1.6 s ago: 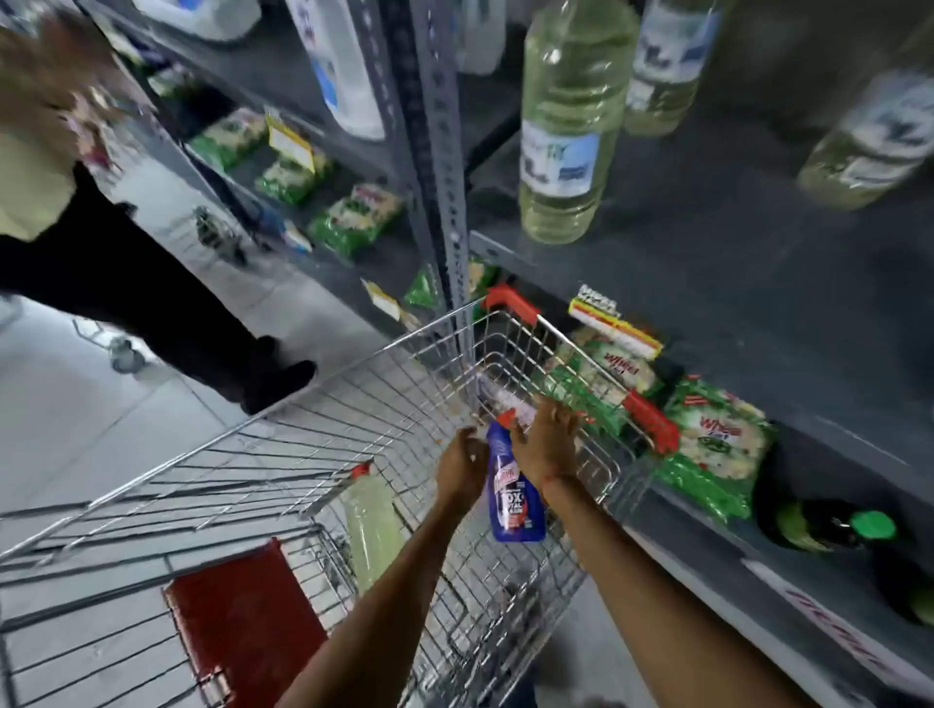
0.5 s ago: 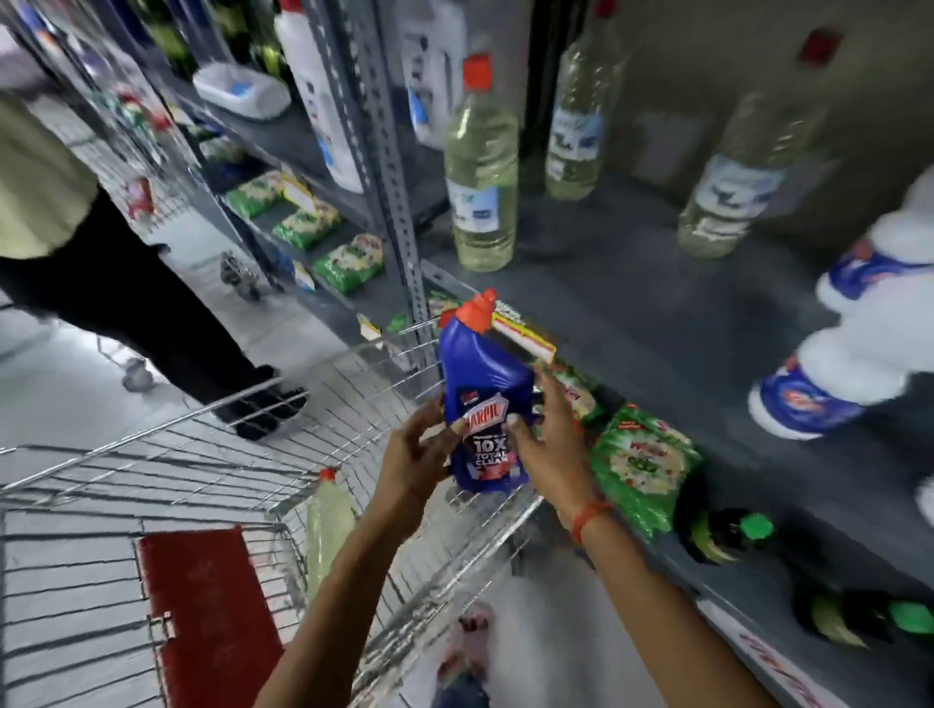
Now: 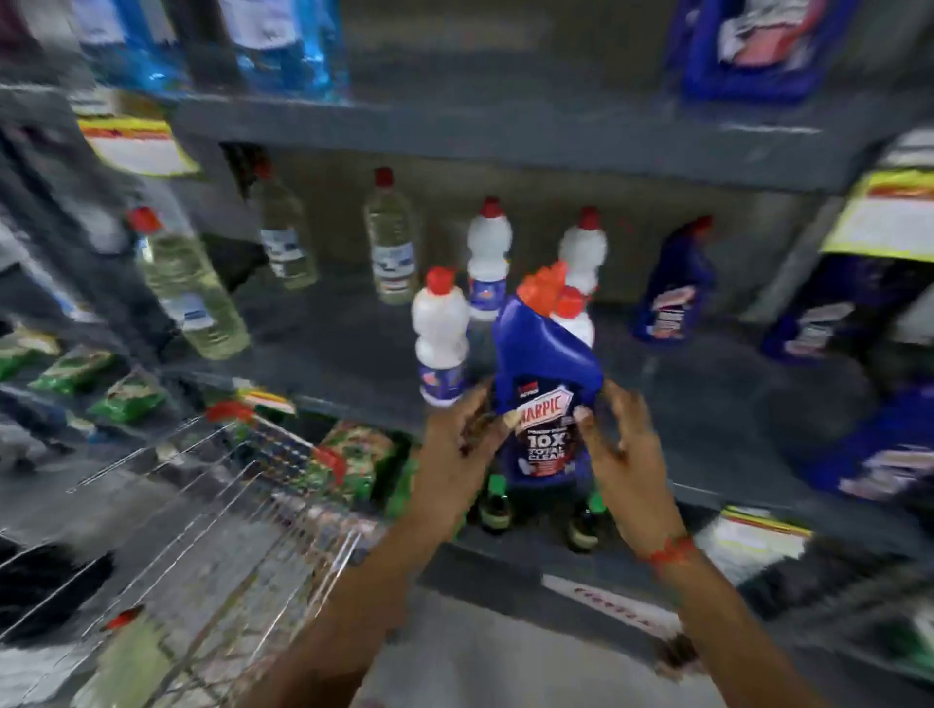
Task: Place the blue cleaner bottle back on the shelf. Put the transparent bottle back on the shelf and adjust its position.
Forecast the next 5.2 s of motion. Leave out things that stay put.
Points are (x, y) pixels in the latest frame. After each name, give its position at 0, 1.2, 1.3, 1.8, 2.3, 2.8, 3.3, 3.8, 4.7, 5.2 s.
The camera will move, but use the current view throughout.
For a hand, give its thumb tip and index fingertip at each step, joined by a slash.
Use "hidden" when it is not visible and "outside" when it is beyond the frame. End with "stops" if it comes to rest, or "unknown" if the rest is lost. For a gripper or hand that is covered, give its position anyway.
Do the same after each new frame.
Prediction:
blue Harpic cleaner bottle: (544, 387) (684, 389) (685, 404) stops
transparent bottle of yellowish liquid: (128, 660) (128, 660) (128, 660) (128, 660) (117, 683) (132, 683) (81, 609) (112, 391) (332, 308) (337, 312)
left hand: (510, 418)/(511, 382) (628, 385)/(615, 349) (566, 396)/(558, 367) (98, 533)/(104, 522) outside (141, 692)/(130, 705) (66, 657)/(98, 618) (124, 470)/(114, 414) (332, 359)/(309, 310) (255, 352)/(206, 317)
right hand: (583, 414)/(589, 375) (707, 418)/(725, 390) (620, 409)/(640, 377) (155, 510)/(160, 485) (122, 663)/(149, 655) (106, 688)/(159, 668) (95, 595)/(89, 599) (135, 440)/(117, 408) (331, 357)/(352, 318) (309, 373)/(348, 338)

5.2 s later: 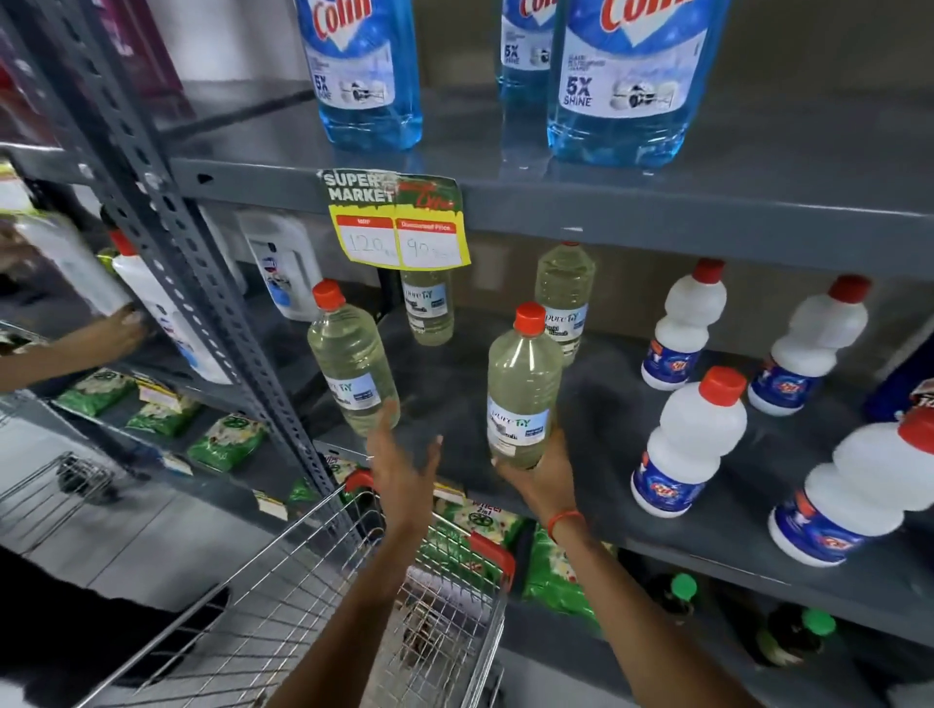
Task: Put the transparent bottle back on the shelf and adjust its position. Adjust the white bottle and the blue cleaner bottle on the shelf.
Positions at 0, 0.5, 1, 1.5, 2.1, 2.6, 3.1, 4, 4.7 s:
left hand: (438, 441)/(387, 400) (394, 428)/(349, 401) (393, 430)/(352, 402) (393, 430)/(353, 399) (395, 434)/(356, 404) (413, 422)/(321, 407) (713, 525)/(619, 444) (844, 552)/(734, 466) outside
right hand: (493, 464)/(531, 419) (488, 461)/(534, 430) (488, 465)/(533, 432) (487, 466)/(532, 432) (489, 472)/(537, 439) (521, 456)/(590, 420) (762, 535)/(876, 531) (902, 559)/outside outside

